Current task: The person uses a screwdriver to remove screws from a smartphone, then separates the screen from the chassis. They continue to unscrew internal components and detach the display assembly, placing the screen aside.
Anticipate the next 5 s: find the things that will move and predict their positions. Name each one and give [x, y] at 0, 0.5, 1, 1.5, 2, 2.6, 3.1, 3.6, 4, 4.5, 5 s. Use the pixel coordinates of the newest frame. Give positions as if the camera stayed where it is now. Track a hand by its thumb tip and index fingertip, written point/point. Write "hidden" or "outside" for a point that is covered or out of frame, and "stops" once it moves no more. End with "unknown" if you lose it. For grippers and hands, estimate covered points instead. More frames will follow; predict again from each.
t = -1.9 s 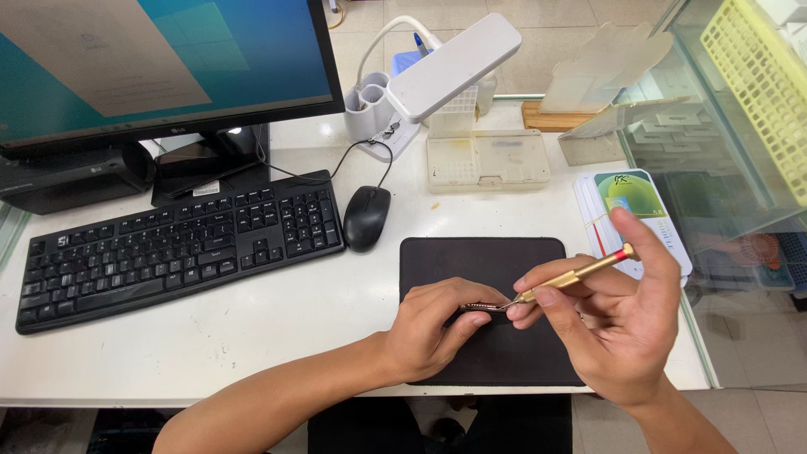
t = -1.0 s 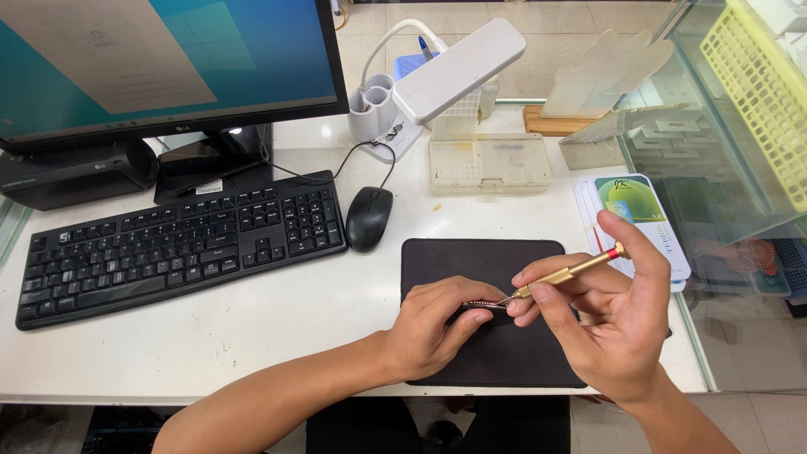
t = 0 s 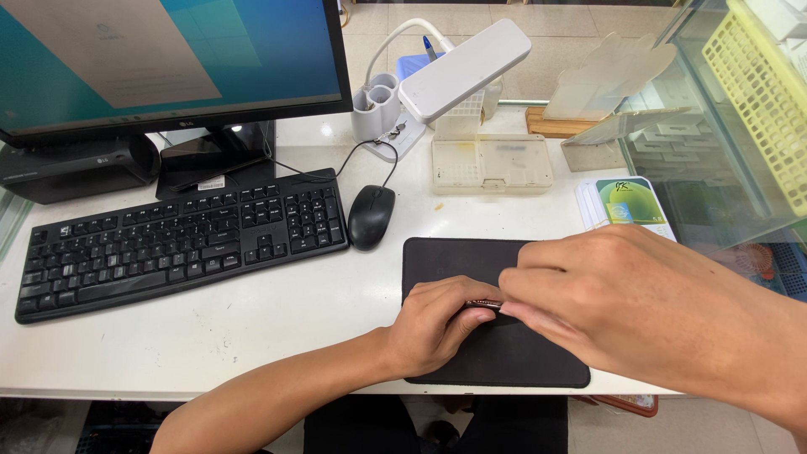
gold precision screwdriver with red band: hidden hidden hidden [615, 276] [589, 283] [582, 286] [559, 288] [538, 290] [522, 291] [537, 286] [546, 283]
right hand: [527, 328]/[542, 308] [518, 315]/[524, 304] [519, 317]/[516, 289] [578, 291]/[647, 203] [567, 295]/[630, 235] [560, 300]/[615, 243] [532, 322]/[553, 299] [528, 322]/[535, 305] [559, 306]/[494, 256] [560, 303]/[492, 232] [537, 308]/[509, 228]

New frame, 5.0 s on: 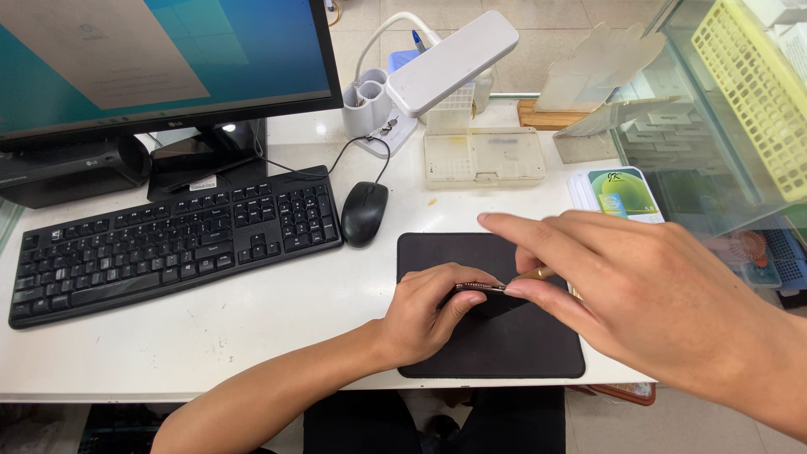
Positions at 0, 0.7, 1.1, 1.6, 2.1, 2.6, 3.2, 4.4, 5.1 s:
gold smartphone: [489, 296] [488, 298] [489, 300] [498, 305] [498, 305] [501, 300] [514, 328] [507, 312] [499, 296]
gold precision screwdriver with red band: [537, 274] [520, 285] [518, 301] [534, 249] [474, 137] [525, 125] [633, 298] [603, 272] [588, 267]
left hand: [484, 296]/[486, 280] [487, 300]/[489, 281] [489, 305]/[491, 287] [488, 306]/[487, 291] [489, 309]/[491, 294] [488, 299]/[494, 285] [514, 348]/[509, 321] [507, 324]/[499, 302] [525, 320]/[493, 276]
right hand: [529, 298]/[499, 220] [512, 306]/[508, 283] [524, 315]/[512, 292] [528, 263]/[524, 251] [462, 144]/[469, 141] [507, 127]/[506, 133] [679, 296]/[618, 265] [601, 261]/[605, 230] [598, 276]/[611, 262]

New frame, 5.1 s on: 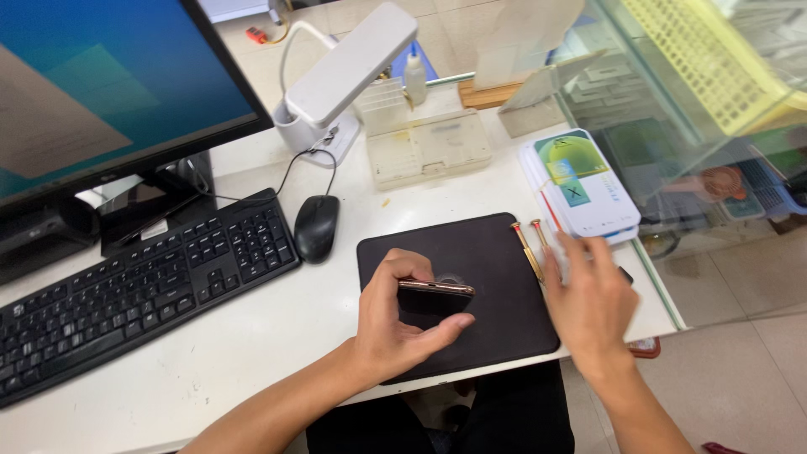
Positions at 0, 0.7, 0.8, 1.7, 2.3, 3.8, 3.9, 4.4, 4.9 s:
gold smartphone: [435, 296] [440, 309] [440, 310] [432, 317] [433, 318] [439, 330] [436, 331] stops
gold precision screwdriver with red band: [543, 245] [558, 255] stops
black VTECH pry card: [624, 275] [639, 301] [643, 311] [467, 341] [466, 342] [473, 337] [487, 332] [486, 323] [468, 318]
left hand: [466, 316]/[424, 278] [478, 296]/[410, 287] [475, 295]/[408, 289] [478, 303]/[407, 298] [476, 304]/[414, 296] [486, 324]/[421, 311] [483, 319]/[420, 311] [483, 334]/[425, 311] [464, 325]/[436, 314]
right hand: [552, 252]/[564, 235] [621, 310]/[624, 289] [613, 316]/[618, 293] [467, 329]/[462, 325] [462, 328]/[462, 325] [469, 340]/[459, 321] [469, 337]/[461, 315] [460, 341]/[456, 308] [499, 322]/[468, 273]

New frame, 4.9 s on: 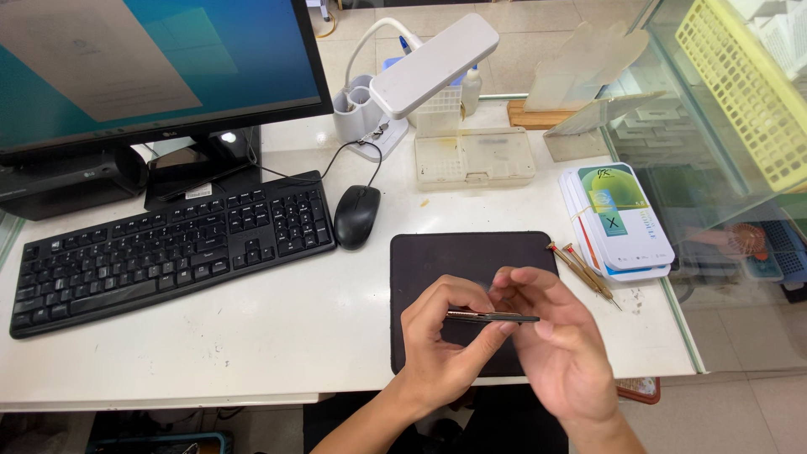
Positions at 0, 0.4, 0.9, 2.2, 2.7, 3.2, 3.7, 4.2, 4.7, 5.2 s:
gold smartphone: [477, 323] [482, 325] [480, 329] [478, 318] [473, 317] [476, 316] [464, 308] [480, 317] [486, 306] [478, 307]
black VTECH pry card: [509, 318] [512, 319] [512, 320] [508, 303] [508, 299] [512, 297] [496, 287] [515, 295] [465, 254] [432, 284]
left hand: [511, 322]/[484, 308] [509, 324]/[482, 314] [507, 325]/[482, 318] [505, 313]/[477, 313] [507, 310]/[478, 310] [509, 310]/[482, 309] [495, 302]/[471, 304] [510, 307]/[485, 307] [450, 275]/[440, 275] [458, 367]/[450, 265]
right hand: [544, 324]/[514, 275] [536, 334]/[512, 286] [526, 333]/[504, 273] [528, 312]/[497, 273] [513, 305]/[487, 280] [509, 300]/[482, 270] [504, 318]/[485, 282] [538, 307]/[502, 255] [527, 282]/[495, 219] [499, 292]/[453, 210]

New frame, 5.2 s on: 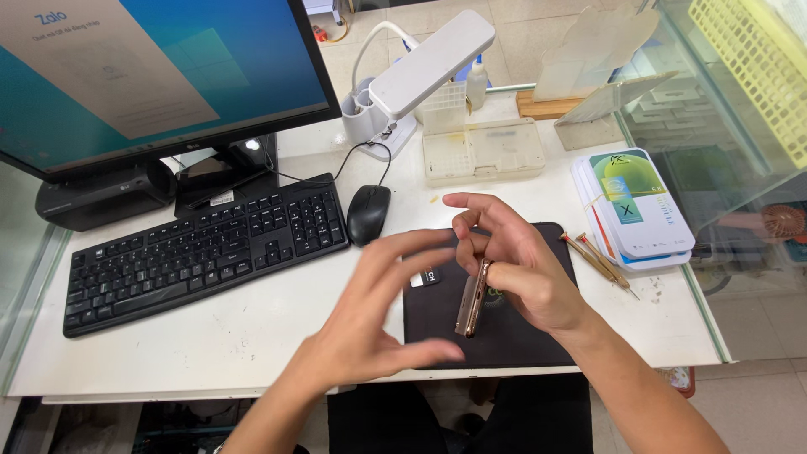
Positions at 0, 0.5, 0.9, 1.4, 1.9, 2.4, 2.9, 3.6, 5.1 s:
gold smartphone: [473, 299] [464, 293] [463, 294] [458, 289] [465, 293] [462, 289] [460, 292] [454, 296] [446, 286]
left hand: [453, 358]/[439, 258] [472, 343]/[476, 254] [465, 346]/[470, 256] [452, 338]/[459, 259] [475, 344]/[477, 254] [469, 338]/[471, 253] [459, 328]/[459, 251] [470, 319]/[453, 249] [447, 325]/[445, 243]
right hand: [492, 284]/[446, 205] [483, 309]/[461, 195] [458, 332]/[482, 204] [459, 334]/[465, 224] [489, 284]/[459, 207] [481, 318]/[453, 217] [466, 322]/[454, 235] [442, 327]/[437, 242] [455, 333]/[459, 232]

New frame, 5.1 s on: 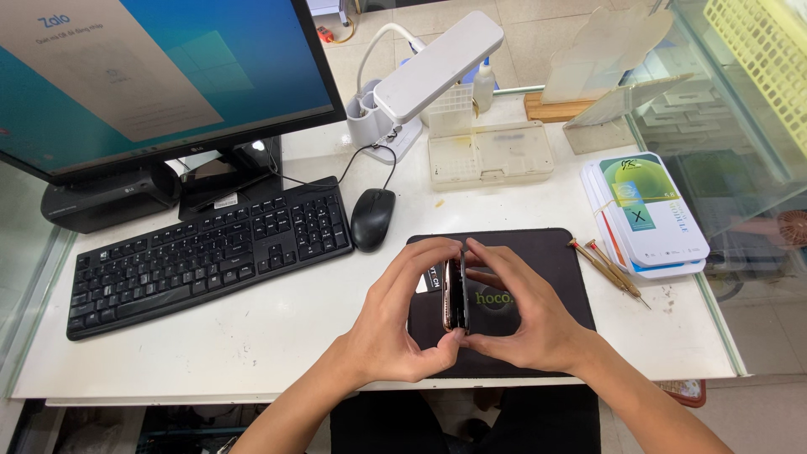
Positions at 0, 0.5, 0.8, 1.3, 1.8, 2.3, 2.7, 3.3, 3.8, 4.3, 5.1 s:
gold smartphone: [454, 294] [462, 296] [458, 307] [446, 348] [457, 307] [462, 305] [464, 303] [471, 303] [482, 305] [492, 324] [495, 327]
left hand: [454, 335]/[453, 251] [456, 337]/[448, 244] [440, 359]/[443, 253] [430, 294]/[461, 307] [468, 316]/[462, 260] [476, 314]/[470, 249] [470, 310]/[468, 251] [457, 304]/[464, 260] [463, 294]/[465, 262] [482, 332]/[469, 270] [483, 334]/[468, 273]
right hand: [462, 342]/[468, 239] [470, 344]/[476, 241] [470, 351]/[469, 255] [463, 371]/[424, 349] [488, 378]/[499, 266] [474, 356]/[478, 271] [481, 351]/[480, 279] [505, 343]/[494, 287] [531, 325]/[498, 295] [542, 355]/[499, 315] [547, 360]/[505, 318]

